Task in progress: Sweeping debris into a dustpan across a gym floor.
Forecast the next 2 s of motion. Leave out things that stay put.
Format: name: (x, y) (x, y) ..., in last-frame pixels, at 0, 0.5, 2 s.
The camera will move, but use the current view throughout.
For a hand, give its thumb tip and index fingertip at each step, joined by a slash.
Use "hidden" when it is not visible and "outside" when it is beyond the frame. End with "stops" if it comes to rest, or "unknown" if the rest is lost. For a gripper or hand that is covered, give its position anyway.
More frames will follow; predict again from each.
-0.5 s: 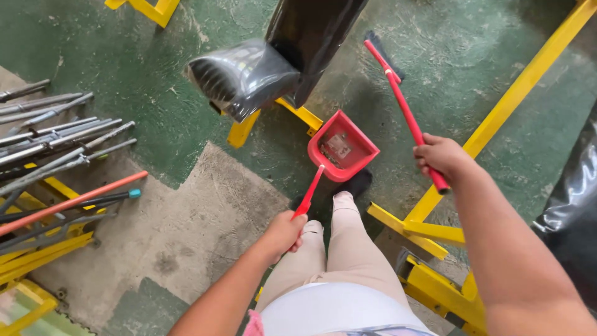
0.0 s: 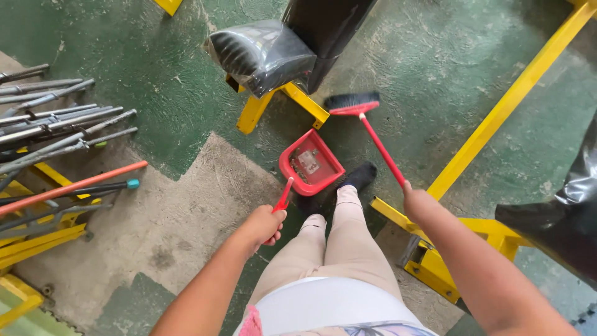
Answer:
red long-handled dustpan: (309, 165) (297, 179) (246, 167)
red broom with black bristles: (376, 140) (422, 151) (300, 200)
left hand: (284, 213)/(281, 220) (289, 213)/(289, 222) (231, 211)/(231, 219)
right hand: (407, 196)/(408, 182) (430, 197)/(428, 198) (332, 242)/(331, 226)

